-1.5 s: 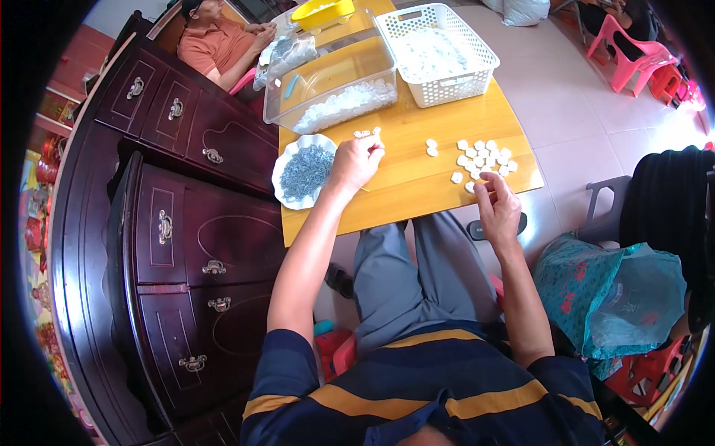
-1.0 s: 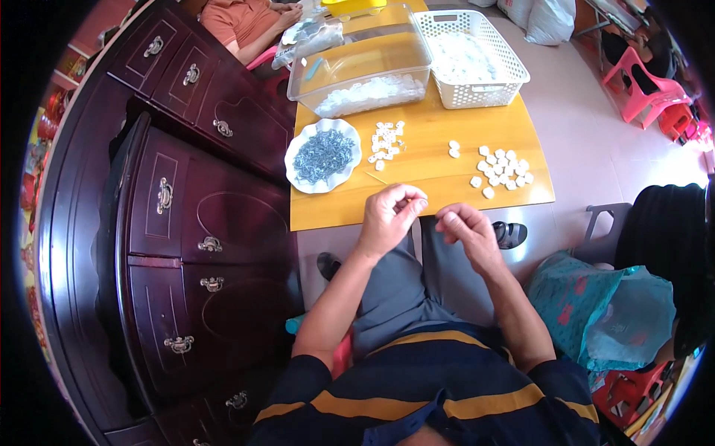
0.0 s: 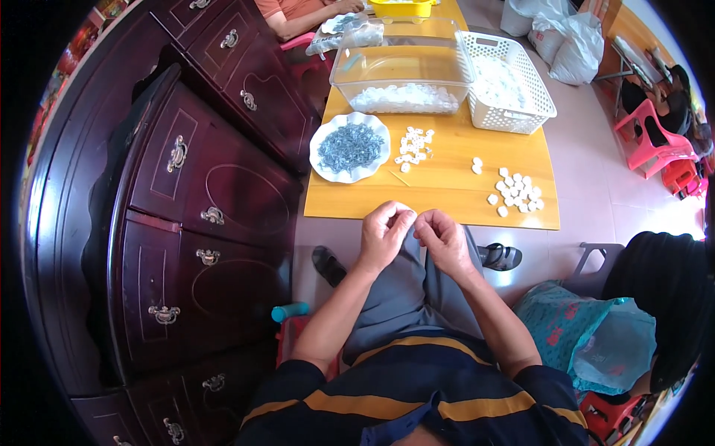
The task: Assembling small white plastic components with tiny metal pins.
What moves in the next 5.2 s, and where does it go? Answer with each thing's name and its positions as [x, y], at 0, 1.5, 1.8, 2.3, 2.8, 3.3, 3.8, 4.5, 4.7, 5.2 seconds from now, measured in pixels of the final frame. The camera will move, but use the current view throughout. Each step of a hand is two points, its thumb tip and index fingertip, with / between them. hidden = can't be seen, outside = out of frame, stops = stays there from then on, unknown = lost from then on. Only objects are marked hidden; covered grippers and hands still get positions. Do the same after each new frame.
white slotted plastic base: hidden hidden [421, 163] [423, 177] [421, 177] [428, 174] stops
left hand: [411, 212]/[410, 217] [423, 242]/[420, 244] [423, 243]/[421, 245] [422, 243]/[420, 244] [422, 244]/[419, 244] [423, 248]/[421, 249] [422, 247]/[420, 248] [437, 202]/[436, 201] [438, 196]/[436, 195] [436, 192]/[434, 195]
right hand: [419, 221]/[417, 227] [424, 174]/[418, 168] [432, 174]/[428, 164] [427, 183]/[427, 176] [425, 178]/[428, 177] [439, 174]/[440, 172] [443, 176]/[446, 175] [449, 179]/[449, 177] [449, 179]/[449, 178] [454, 193]/[453, 192]

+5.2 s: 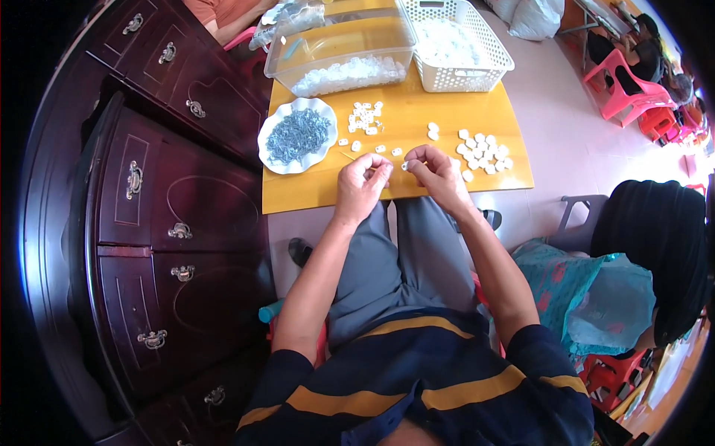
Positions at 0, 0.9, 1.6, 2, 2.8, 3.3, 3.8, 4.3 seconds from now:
white slotted plastic base: [406, 166] [425, 201] [423, 197] [421, 198] [423, 200] [419, 202] [417, 204] [436, 191]
left hand: [390, 166]/[390, 169] [420, 197]/[421, 198] [416, 198]/[417, 197] [413, 197]/[414, 197] [410, 201]/[410, 201] [409, 200]/[410, 202] [411, 201]/[411, 201] [412, 167]/[413, 150]
right hand: [410, 164]/[410, 163] [430, 198]/[428, 197] [429, 203]/[427, 203] [429, 197]/[423, 201] [428, 200]/[425, 198] [424, 202]/[421, 199] [422, 205]/[420, 201] [442, 190]/[440, 189]

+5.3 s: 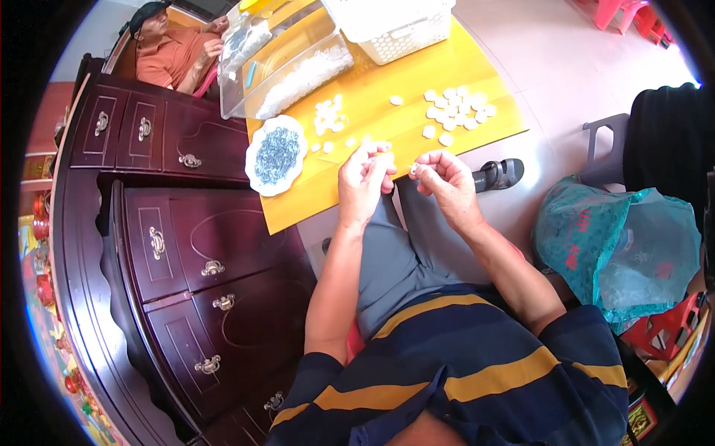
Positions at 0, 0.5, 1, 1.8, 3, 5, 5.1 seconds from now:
white rounded plastic cap: [388, 157] [392, 174] [396, 176] [399, 181] stops
white slotted plastic base: [414, 169] [405, 179] [407, 179] [403, 186] stops
left hand: [384, 156]/[388, 151] [393, 178]/[393, 165] [398, 183]/[398, 168] [413, 198]/[405, 164] [395, 188]/[396, 178] stops
right hand: [419, 167]/[417, 165] [411, 176]/[408, 173] [411, 178]/[408, 175] [408, 180]/[402, 182] [404, 184]/[400, 185] [404, 190]/[404, 193] [405, 190]/[405, 193]

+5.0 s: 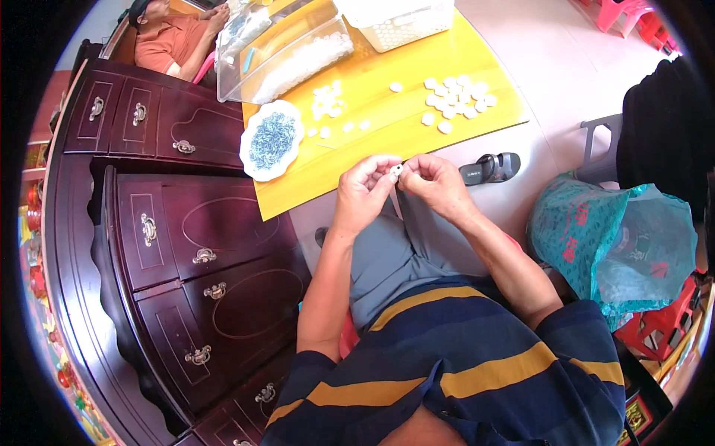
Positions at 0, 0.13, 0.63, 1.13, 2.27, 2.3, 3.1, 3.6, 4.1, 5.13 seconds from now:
left hand: [393, 172]/[395, 160] [393, 175]/[396, 163] [392, 177]/[396, 164] [392, 177]/[397, 166] [393, 170]/[398, 161] [393, 170]/[398, 160] [393, 172]/[397, 162] [395, 173]/[400, 165] [394, 174]/[398, 166] [408, 187]/[395, 153]
right hand: [403, 176]/[403, 179] [404, 176]/[404, 180] [402, 175]/[398, 178] [401, 177]/[399, 181] [405, 170]/[405, 165] stops

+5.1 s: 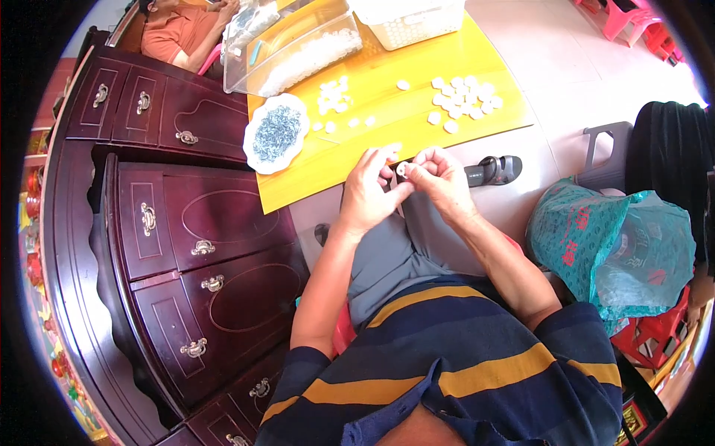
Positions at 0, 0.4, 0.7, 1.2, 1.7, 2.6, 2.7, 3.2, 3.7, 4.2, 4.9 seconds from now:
left hand: [411, 185]/[399, 152] [409, 178]/[404, 157] [410, 176]/[406, 161] [412, 175]/[411, 159] [405, 158]/[400, 155] [350, 107]/[347, 106] [350, 103]/[348, 105] [356, 105]/[353, 108] [388, 180]/[386, 183] [388, 192]/[386, 190] [369, 179]/[368, 182]
right hand: [407, 167]/[413, 165] [408, 166]/[413, 165] [410, 165]/[415, 165] [412, 165]/[418, 164] [425, 153]/[431, 149] [425, 156]/[431, 151] [424, 157]/[430, 151] [422, 160]/[426, 156] [402, 175]/[396, 184] [402, 183]/[402, 192] [382, 124]/[381, 111]

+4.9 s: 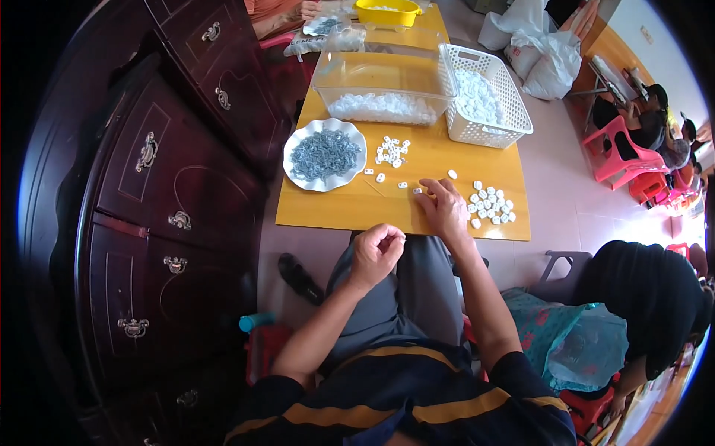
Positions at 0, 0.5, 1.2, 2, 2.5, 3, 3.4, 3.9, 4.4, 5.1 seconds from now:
white rounded plastic cap: [452, 174] [452, 174] [452, 174] [452, 174] [452, 174] [452, 174] [452, 174] [445, 175] [434, 226] [437, 233]
white slotted plastic base: [418, 191] [430, 198] [426, 252] [426, 254] [427, 253] [435, 245] [443, 242] [444, 240] [439, 241] [436, 245]
left hand: [400, 238]/[398, 240] [401, 241]/[400, 241] [418, 246]/[418, 249] [418, 251]/[419, 250] [420, 250]/[420, 251] [414, 229]/[415, 225] [436, 182]/[442, 170] [442, 180]/[441, 180] [430, 222]/[431, 224] [432, 228]/[433, 229]
right hand: [422, 196]/[425, 185] [421, 198]/[426, 197] [429, 252]/[426, 245] [426, 256]/[431, 257] [427, 253]/[432, 257] [435, 246]/[440, 246] [442, 243]/[444, 238] [442, 241]/[444, 236] [438, 243]/[441, 238] [437, 245]/[438, 241]

